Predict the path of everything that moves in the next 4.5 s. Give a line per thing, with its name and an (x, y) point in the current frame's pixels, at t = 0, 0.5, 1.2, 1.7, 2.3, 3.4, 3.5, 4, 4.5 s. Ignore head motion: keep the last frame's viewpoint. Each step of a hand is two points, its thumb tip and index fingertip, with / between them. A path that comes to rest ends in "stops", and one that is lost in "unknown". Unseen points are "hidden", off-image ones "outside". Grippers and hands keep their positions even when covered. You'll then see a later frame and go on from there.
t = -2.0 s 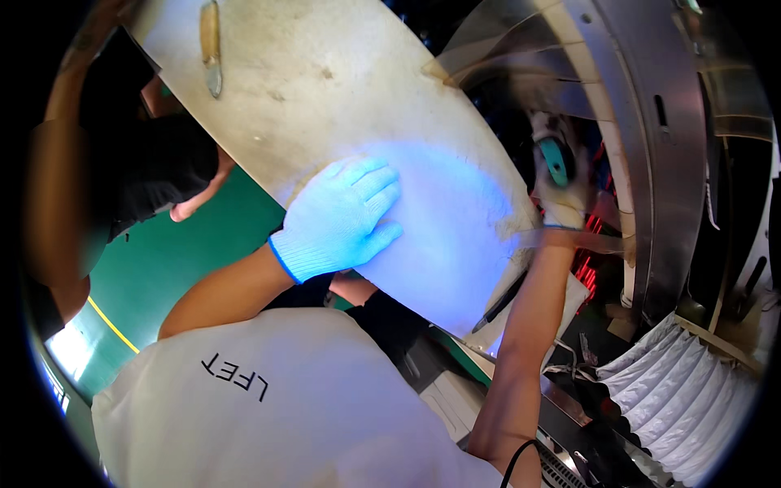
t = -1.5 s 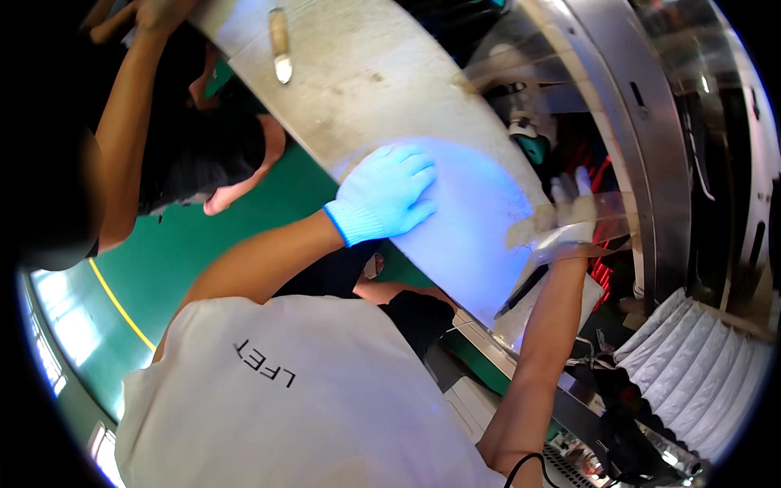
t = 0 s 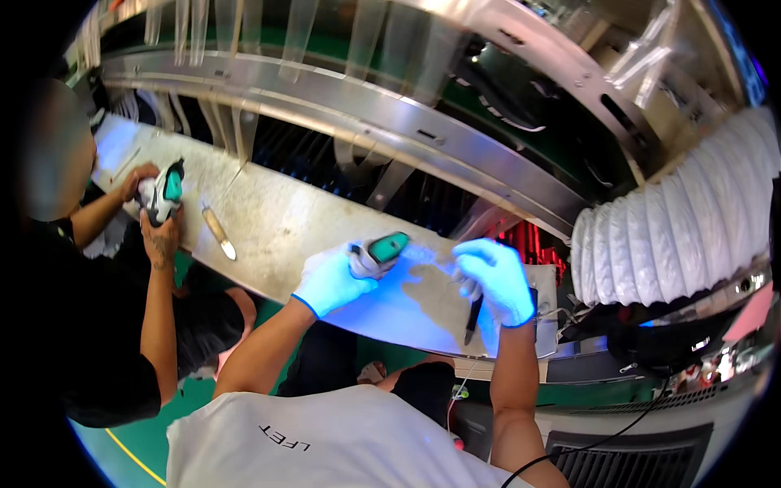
white sneaker upper on green last: (378, 256) (377, 252) (350, 274) (366, 257) (353, 306) (416, 326) (422, 334) (430, 335) (428, 347)
black sole with pinkish tread: hidden hidden hidden (572, 149) (423, 314) (428, 384) (422, 379) (429, 387) (423, 394)
left hand: (369, 288)/(361, 254) (386, 266)/(370, 207) (478, 83)/(437, 88) (359, 278)/(348, 247) (361, 336)/(334, 293) (415, 333)/(412, 292) (419, 343)/(414, 313) (412, 373)/(421, 365) (420, 395)/(406, 381)
right hand: (463, 255)/(458, 245) (577, 161)/(595, 158) (570, 159)/(574, 159) (563, 157)/(564, 154) (402, 374)/(422, 351) (452, 371)/(460, 346) (445, 366)/(452, 340) (446, 380)/(454, 361) (418, 391)/(438, 386)

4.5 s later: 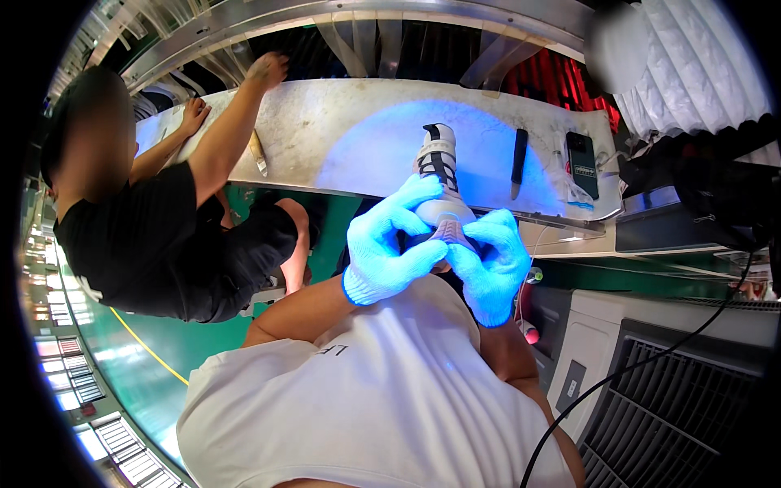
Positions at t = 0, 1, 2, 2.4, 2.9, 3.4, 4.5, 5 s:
white sneaker upper on green last: (439, 181) (440, 178) (445, 178) (436, 174) (423, 171) (408, 169) (405, 165) (399, 158)
black sole with pinkish tread: (447, 244) (450, 240) (437, 239) (424, 230) (410, 227) (394, 211) (390, 212) (379, 201)
left hand: (442, 246)/(423, 229) (447, 241)/(426, 233) (421, 243)/(429, 197) (401, 237)/(415, 194) (397, 228)/(392, 188) (360, 198)/(366, 161) (378, 217)/(372, 167) (351, 185)/(354, 149)
right hand: (443, 242)/(462, 232) (444, 241)/(466, 232) (407, 234)/(469, 178) (392, 233)/(444, 180) (368, 228)/(416, 180) (387, 228)/(419, 184) (377, 222)/(409, 174) (372, 225)/(406, 194)

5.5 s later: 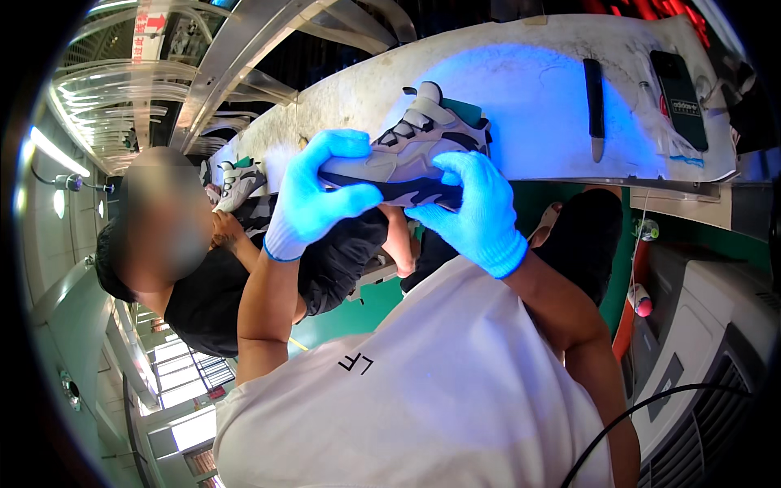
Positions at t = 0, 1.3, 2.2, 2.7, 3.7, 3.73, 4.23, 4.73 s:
white sneaker upper on green last: (417, 144) (417, 145) (419, 143) (431, 141) (462, 139) (467, 141) (481, 139) (498, 181)
black sole with pinkish tread: (409, 193) (413, 188) (415, 194) (426, 186) (440, 179) (447, 179) (474, 193) (501, 234)
left hand: (373, 200)/(365, 154) (387, 201)/(363, 151) (385, 201)/(369, 148) (409, 193)/(388, 138) (386, 216)/(423, 140) (395, 222)/(425, 141) (477, 228)/(468, 175) (509, 265)/(483, 215)
right hand: (412, 209)/(438, 167) (430, 199)/(450, 160) (425, 201)/(433, 150) (423, 197)/(437, 142) (488, 214)/(527, 149) (494, 214)/(532, 150) (509, 222)/(534, 176) (469, 258)/(512, 155)

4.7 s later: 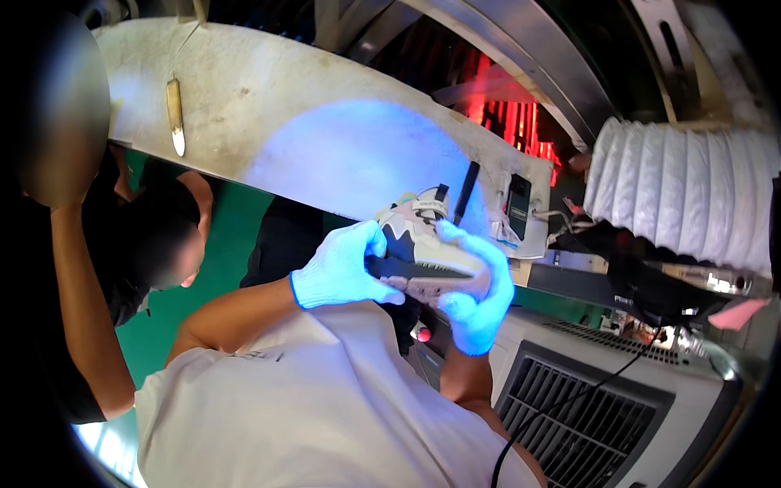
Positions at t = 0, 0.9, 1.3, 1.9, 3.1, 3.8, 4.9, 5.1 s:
white sneaker upper on green last: (425, 238) (409, 249) (421, 255) (417, 256) (417, 236) (401, 189) (400, 174) (401, 170)
black sole with pinkish tread: (417, 278) (419, 338) (421, 335) (413, 330) (426, 305) (397, 227) (407, 229) (402, 223)
left hand: (396, 300)/(372, 255) (406, 347)/(424, 312) (420, 350)/(425, 309) (410, 334)/(417, 305) (418, 316)/(435, 279) (382, 243)/(393, 210) (394, 240)/(389, 206) (393, 238)/(397, 207)
right hand: (430, 297)/(463, 231) (394, 361)/(418, 295) (405, 361)/(431, 311) (407, 343)/(431, 317) (415, 332)/(438, 294) (408, 247)/(423, 213) (404, 243)/(431, 205) (409, 231)/(420, 202)

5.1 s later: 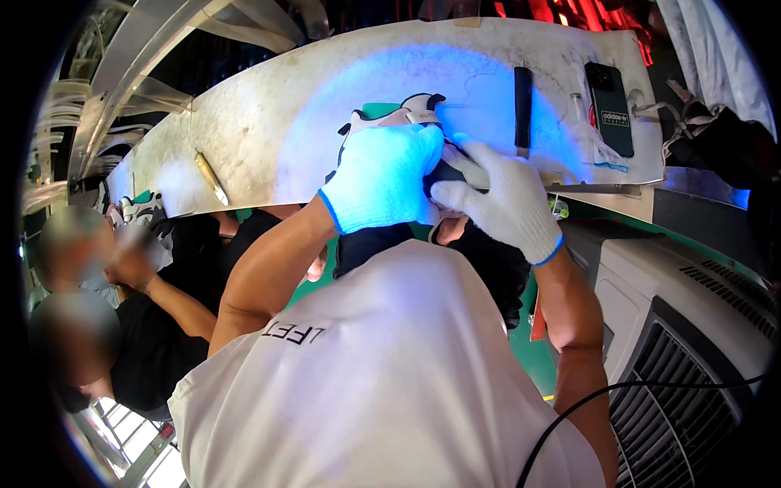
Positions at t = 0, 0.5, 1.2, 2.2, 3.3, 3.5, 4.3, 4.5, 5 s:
white sneaker upper on green last: (409, 124) (405, 139) (413, 121) (435, 153) (481, 185) (487, 178) (480, 237) (487, 225) (463, 237)
black sole with pinkish tread: (437, 185) (410, 189) (472, 115) (504, 156) (540, 181) (547, 177) (546, 222) (545, 221) (503, 234)
left hand: (433, 206)/(422, 168) (342, 144)/(343, 105) (379, 186)/(366, 114) (416, 194)/(398, 116) (461, 212)/(446, 141) (471, 209)/(457, 140) (494, 280)/(520, 232) (492, 286)/(521, 247) (468, 293)/(496, 262)
right hand: (443, 194)/(457, 149) (485, 156)/(494, 141) (520, 85)/(473, 59) (513, 259)/(539, 61) (597, 257)/(547, 67) (596, 228)/(569, 69) (569, 252)/(574, 159) (568, 249)/(566, 168) (534, 267)/(526, 192)

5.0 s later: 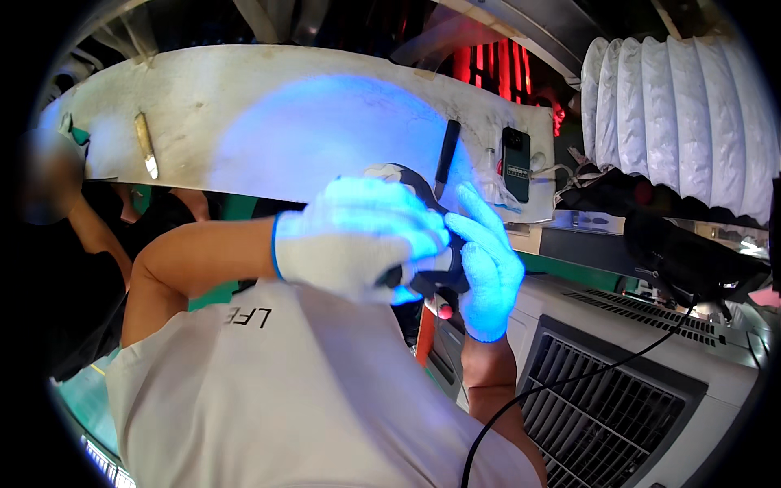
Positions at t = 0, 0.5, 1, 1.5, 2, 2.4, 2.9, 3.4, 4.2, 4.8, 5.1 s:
white sneaker upper on green last: (409, 232) (334, 161) (315, 147) (327, 139) (328, 132) (325, 132) (323, 131) (302, 138) (305, 148) (297, 141) (294, 139)
black sole with pinkish tread: (442, 232) (327, 218) (319, 192) (319, 186) (312, 185) (309, 187) (312, 185) (300, 194) (297, 203) (301, 191) (297, 185)
black-handled knife: (447, 157) (447, 157) (439, 193) (475, 199) (494, 219) (501, 214) (492, 190) (431, 187) (404, 188) (401, 188) (406, 183)
left hand: (403, 282)/(440, 248) (318, 247)/(296, 116) (285, 236)/(289, 110) (298, 232)/(306, 97) (306, 231)/(328, 97) (310, 234)/(324, 92) (302, 224)/(325, 106) (297, 230)/(287, 128) (296, 234)/(300, 137) (287, 226)/(276, 132) (284, 219)/(270, 123)
right hand: (466, 256)/(459, 205) (420, 152)/(459, 131) (411, 146)/(418, 134) (439, 82)/(404, 101) (464, 111)/(424, 118) (455, 106)/(424, 117) (451, 94)/(417, 99) (418, 82)/(389, 102) (425, 95)/(398, 99) (423, 72)/(381, 94) (412, 70)/(384, 94)

